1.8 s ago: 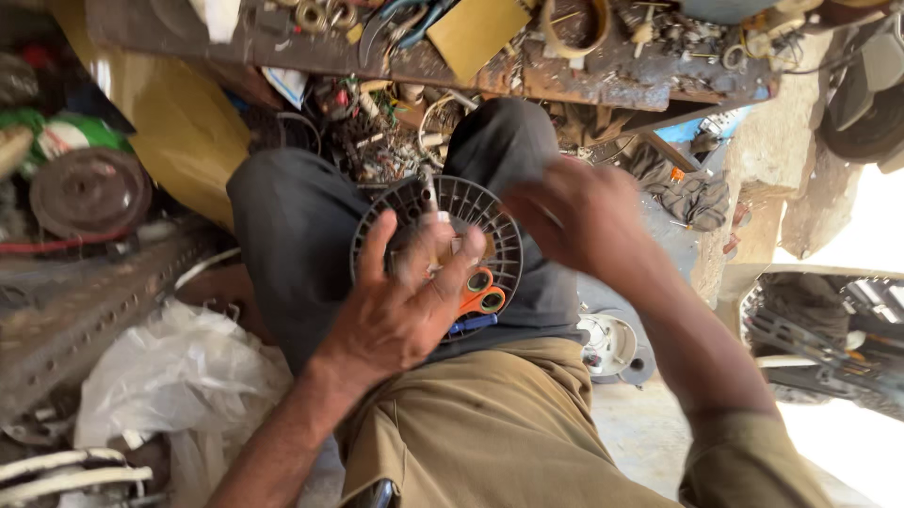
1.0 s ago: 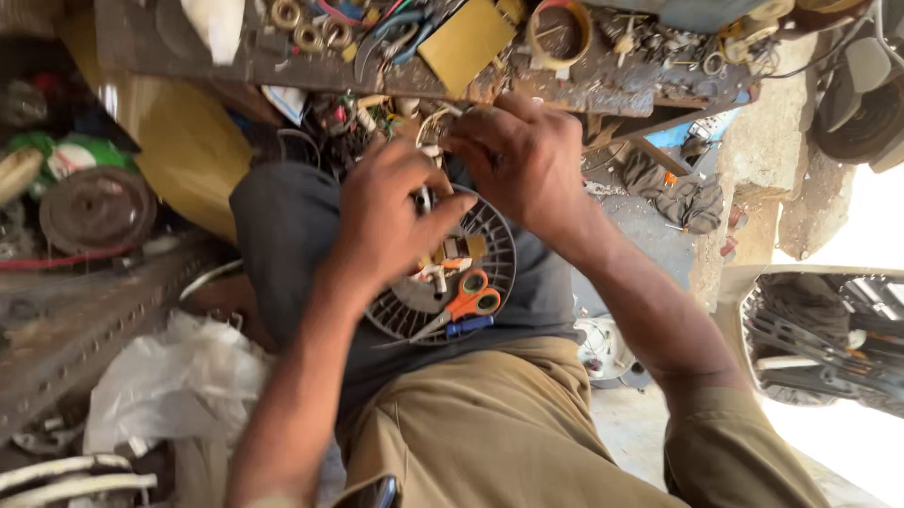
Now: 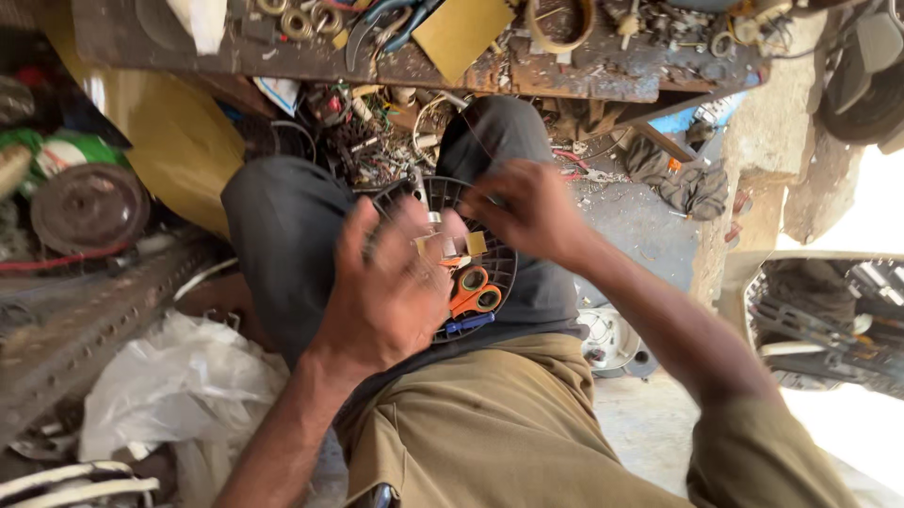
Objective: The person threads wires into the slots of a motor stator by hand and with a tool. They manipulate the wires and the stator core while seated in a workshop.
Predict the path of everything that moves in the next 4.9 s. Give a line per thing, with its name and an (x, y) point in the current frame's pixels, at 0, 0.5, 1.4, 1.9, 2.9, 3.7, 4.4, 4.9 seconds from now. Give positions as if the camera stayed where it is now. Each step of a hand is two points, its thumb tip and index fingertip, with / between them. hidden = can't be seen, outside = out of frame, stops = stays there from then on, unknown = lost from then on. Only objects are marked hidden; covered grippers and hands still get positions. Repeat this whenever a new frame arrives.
motor stator with shaft: (439, 247) (436, 255) (436, 247) (450, 254) (440, 253) (452, 259) (435, 255) (441, 268)
thin copper wire: (477, 141) (510, 274) (486, 182) (471, 126) (509, 251) (463, 139) stops
left hand: (451, 284)/(452, 272) (441, 268)/(434, 244) (440, 202)/(426, 196) (458, 244)/(453, 237) (451, 268)/(442, 235) (450, 246)/(444, 237) (440, 209)/(426, 207) (440, 254)/(438, 245)
right hand: (477, 209)/(476, 199) (504, 289)/(490, 280) (451, 181)/(451, 183) (459, 174)/(462, 169) (499, 278)/(501, 277) (453, 188)/(458, 180) (449, 178)/(450, 173) (441, 188)/(446, 181)

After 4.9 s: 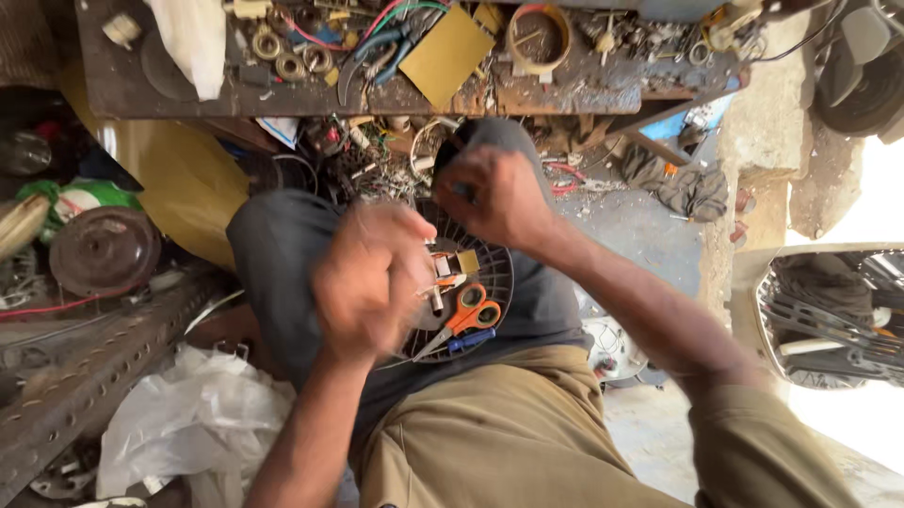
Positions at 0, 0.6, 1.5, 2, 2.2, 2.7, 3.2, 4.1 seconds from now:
motor stator with shaft: (436, 268) (435, 264) (438, 262) (423, 278) (429, 282) (438, 256) (423, 266) (434, 249)
thin copper wire: (452, 141) (444, 138) hidden hidden (503, 166) hidden hidden (464, 138)
left hand: (435, 255)/(433, 245) (433, 255)/(431, 249) (416, 238)/(416, 230) (427, 245)/(425, 231) (445, 309)/(455, 289) (421, 243)/(419, 230) (430, 230)/(430, 219) (438, 270)/(440, 249)
right hand: (437, 190)/(442, 184) (443, 193)/(446, 187) (492, 308)/(485, 297) (473, 296)/(464, 286) (503, 297)/(501, 288) (499, 291)/(485, 287) (470, 280)/(464, 269) (467, 205)/(467, 201)

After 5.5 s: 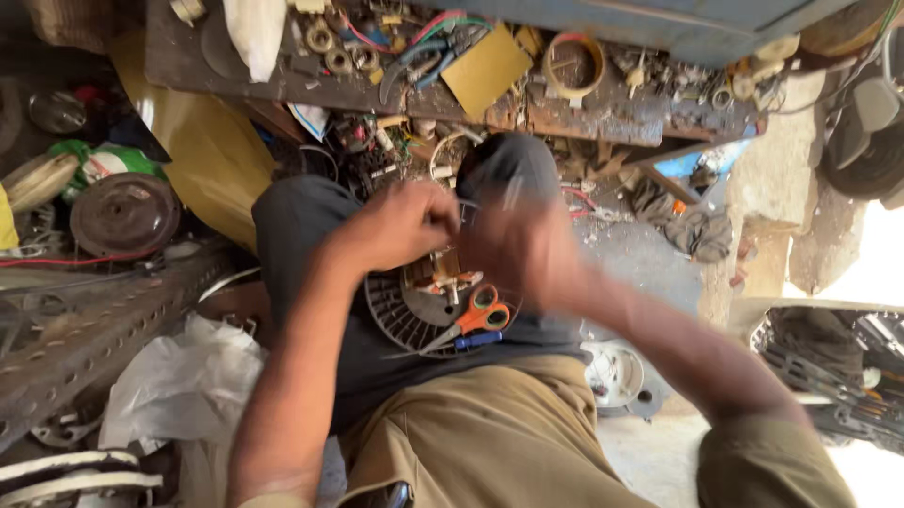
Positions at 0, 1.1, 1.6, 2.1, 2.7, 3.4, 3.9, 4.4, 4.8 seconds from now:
motor stator with shaft: (442, 267) (443, 266) (452, 258) (432, 274) (432, 264) (453, 268) (435, 261) (443, 272) (459, 257)
thin copper wire: hidden hidden (496, 174) hidden hidden hidden hidden hidden (473, 150)
left hand: (454, 218)/(447, 206) (450, 225)/(436, 215) (454, 298)/(456, 281) (441, 238)/(438, 226) (440, 233)/(439, 221) (438, 243)/(435, 235) (446, 236)/(445, 223) (454, 228)/(442, 219) (447, 250)/(451, 231)
right hand: (469, 264)/(471, 262) (456, 205)/(451, 200) (499, 269)/(497, 260) (474, 276)/(471, 256) (461, 267)/(475, 262) (499, 316)/(493, 308) (468, 280)/(480, 274) (465, 208)/(473, 200) (465, 195)/(467, 187)

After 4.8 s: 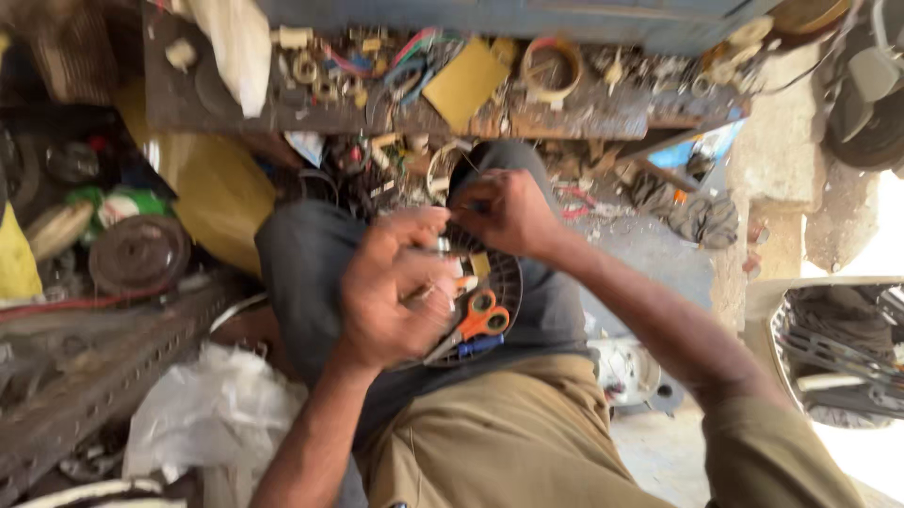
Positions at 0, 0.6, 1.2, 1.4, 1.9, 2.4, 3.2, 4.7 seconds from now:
motor stator with shaft: (452, 268) (448, 267) (448, 269) (436, 284) (439, 285) (442, 272) (440, 276) (449, 272)
thin copper wire: (465, 159) (468, 172) hidden hidden hidden (461, 162) hidden (487, 194)
left hand: (440, 261)/(443, 242) (442, 282)/(442, 266) (450, 292)/(442, 278) (445, 233)/(432, 223) (436, 257)/(428, 247) (441, 293)/(442, 274) (449, 232)/(439, 223) (451, 287)/(443, 258)
right hand: (460, 204)/(461, 197) (461, 222)/(461, 214) (467, 227)/(468, 218) (469, 237)/(460, 230) (445, 203)/(449, 198) (471, 239)/(474, 234) (458, 220)/(457, 212) (514, 309)/(498, 297)

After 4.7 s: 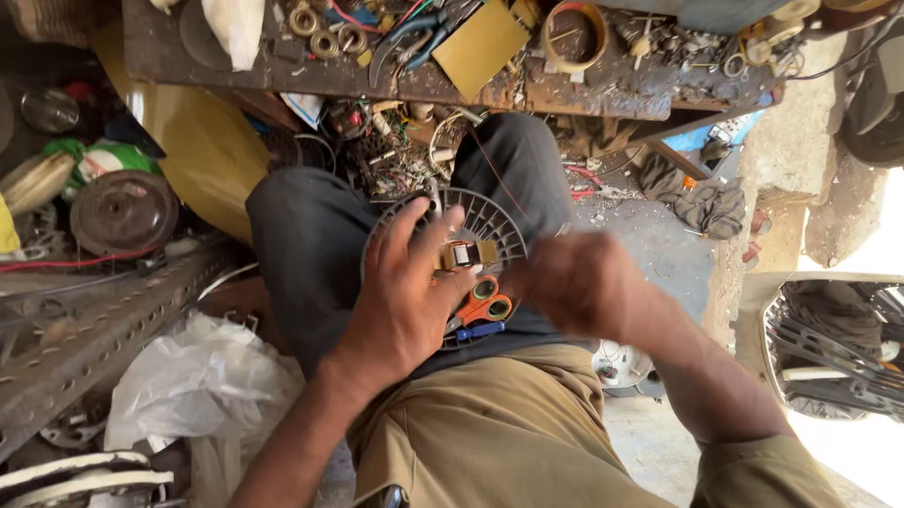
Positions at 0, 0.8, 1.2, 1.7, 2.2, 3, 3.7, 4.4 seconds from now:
thin copper wire: (497, 175) (487, 272) (473, 219) (454, 149) hidden hidden hidden hidden
left hand: (457, 271)/(450, 241) (431, 234)/(436, 226) (457, 201)/(447, 196) (433, 267)/(432, 261) (445, 283)/(444, 268) (454, 208)/(438, 205) (451, 271)/(446, 258) (458, 225)/(449, 218)
right hand: (522, 295)/(506, 282) (494, 308)/(486, 300) (475, 171)/(475, 169) (450, 199)/(450, 190) (496, 228)/(488, 220) (462, 176)/(461, 176) (466, 155)/(469, 152) (467, 152)/(468, 150)

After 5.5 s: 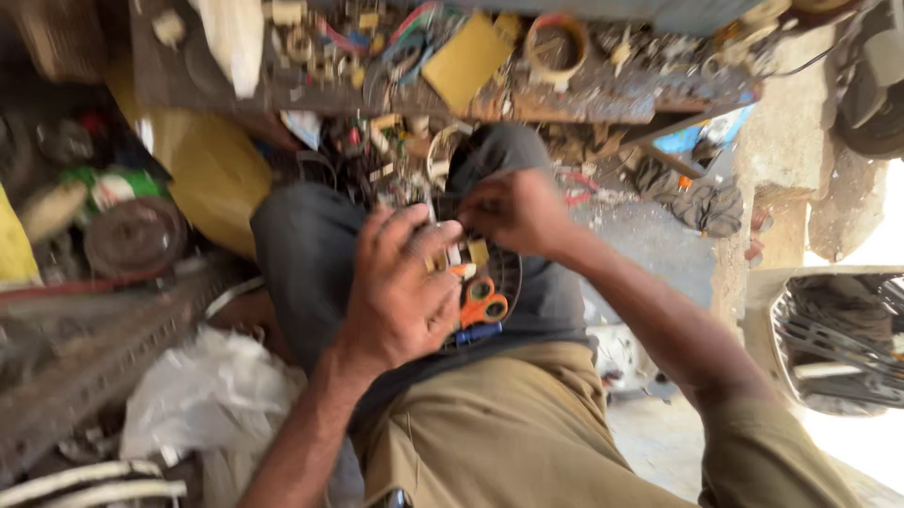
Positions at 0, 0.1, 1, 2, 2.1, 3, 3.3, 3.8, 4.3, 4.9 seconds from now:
motor stator with shaft: (451, 255) (454, 264) (454, 261) (456, 266) (449, 264) (475, 282) (470, 277) (454, 239) (461, 235) (468, 255)
left hand: (457, 277)/(457, 262) (463, 243)/(452, 237) (445, 235)/(447, 221) (471, 237)/(462, 227) (461, 226)/(454, 215) (460, 296)/(459, 284) (459, 280)/(458, 270) (436, 235)/(446, 219) (448, 243)/(451, 226) (467, 271)/(466, 253)
right hand: (473, 208)/(474, 202) (463, 185)/(465, 182) (514, 309)/(509, 305) (471, 200)/(470, 197) (477, 249)/(481, 245) (504, 277)/(506, 264) (495, 267)/(495, 254) (474, 227)/(472, 216) (478, 226)/(465, 217) (534, 313)/(514, 291)

